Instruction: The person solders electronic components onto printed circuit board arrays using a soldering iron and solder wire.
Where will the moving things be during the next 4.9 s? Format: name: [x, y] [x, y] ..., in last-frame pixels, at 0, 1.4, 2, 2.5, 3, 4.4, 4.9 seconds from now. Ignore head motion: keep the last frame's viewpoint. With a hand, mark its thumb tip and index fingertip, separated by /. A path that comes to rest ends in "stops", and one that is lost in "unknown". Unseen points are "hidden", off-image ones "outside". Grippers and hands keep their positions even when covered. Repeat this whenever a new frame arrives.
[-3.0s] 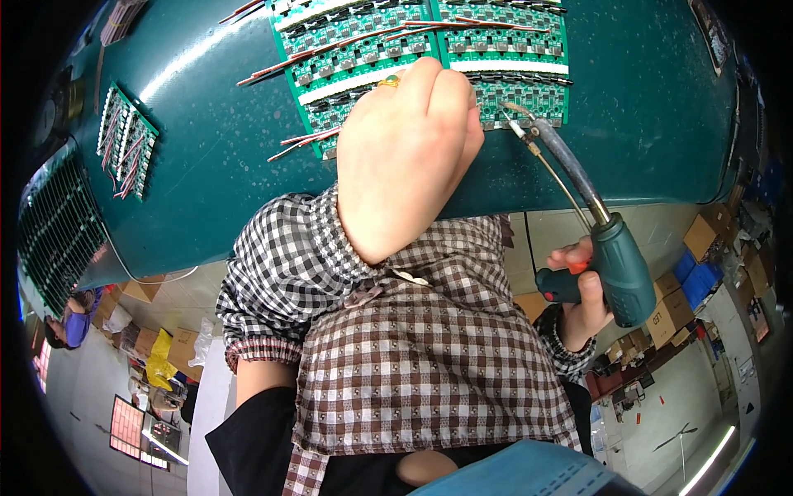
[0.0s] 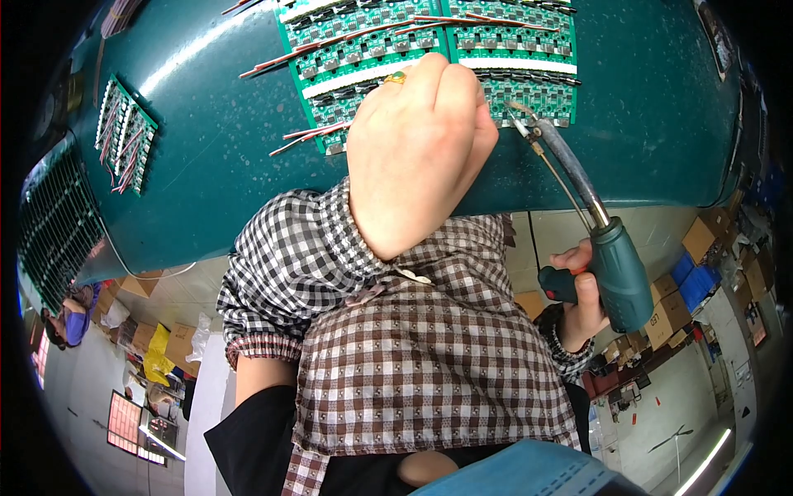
green soldering gun with orange trigger: [618, 265] [652, 113] [661, 108] [658, 107] [675, 155] [647, 243] [645, 227]
short red and white wire: hidden hidden hidden outside hidden hidden [444, 107]
right hand: [576, 279]/[584, 244] [664, 128]/[621, 84] [668, 121]/[630, 92] [666, 121]/[628, 85] [680, 175]/[645, 132] [628, 260]/[615, 212] [637, 247]/[610, 202]

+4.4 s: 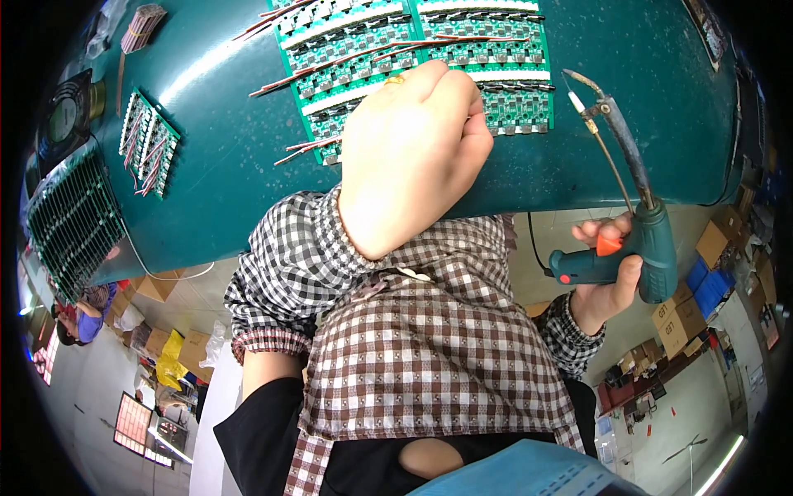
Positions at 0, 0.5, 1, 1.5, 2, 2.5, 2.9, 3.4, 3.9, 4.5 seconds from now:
green soldering gun with orange trigger: [653, 243] [651, 228] [634, 247] [632, 248] [612, 255] [599, 252] [597, 252] [600, 253] [602, 254] hidden
left hand: [464, 113]/[461, 110] [456, 118]/[452, 113] [445, 112]/[442, 109] [444, 110]/[440, 107] stops
right hand: [635, 260]/[621, 215] [643, 247]/[616, 205] [612, 266]/[602, 220] [610, 266]/[598, 220] [577, 272]/[577, 230] [558, 263]/[561, 232] [558, 262]/[559, 234] [560, 265]/[567, 229] [560, 267]/[567, 228] unknown

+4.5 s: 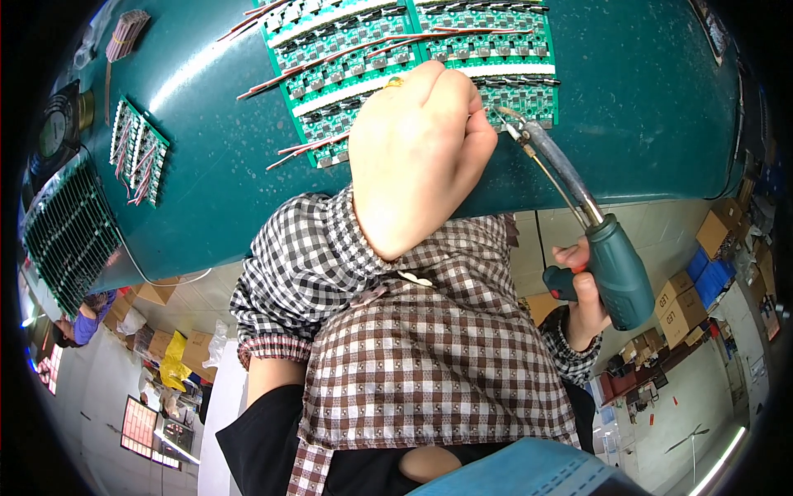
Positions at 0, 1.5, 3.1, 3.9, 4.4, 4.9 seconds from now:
green soldering gun with orange trigger: hidden [617, 260] hidden [625, 260] [681, 101] [680, 112]

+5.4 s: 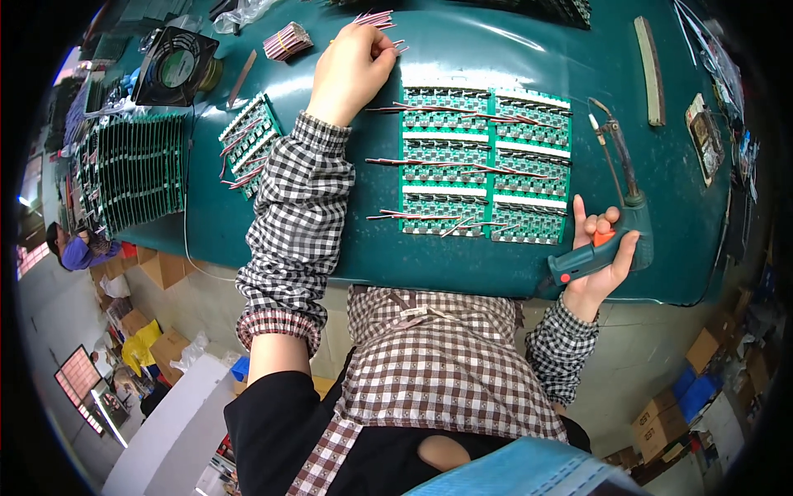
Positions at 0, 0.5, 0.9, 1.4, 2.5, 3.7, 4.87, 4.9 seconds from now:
green soldering gun with orange trigger: [636, 224] [633, 227] [638, 267] [631, 303] [613, 296] hidden [595, 338] [595, 338]
short red and white wire: [395, 43] [391, 47] hidden hidden [473, 234] [503, 232] hidden hidden
left hand: [392, 51]/[381, 50] [382, 50]/[369, 51] [485, 186]/[495, 177] [501, 225]/[506, 221] [484, 230]/[481, 227] [507, 229]/[508, 228] [508, 222]/[509, 223] [508, 222]/[509, 223]
right hand: [637, 233]/[612, 214] [635, 235]/[609, 216] [639, 280]/[615, 255] [631, 317]/[611, 292] [609, 303]/[593, 275] unknown

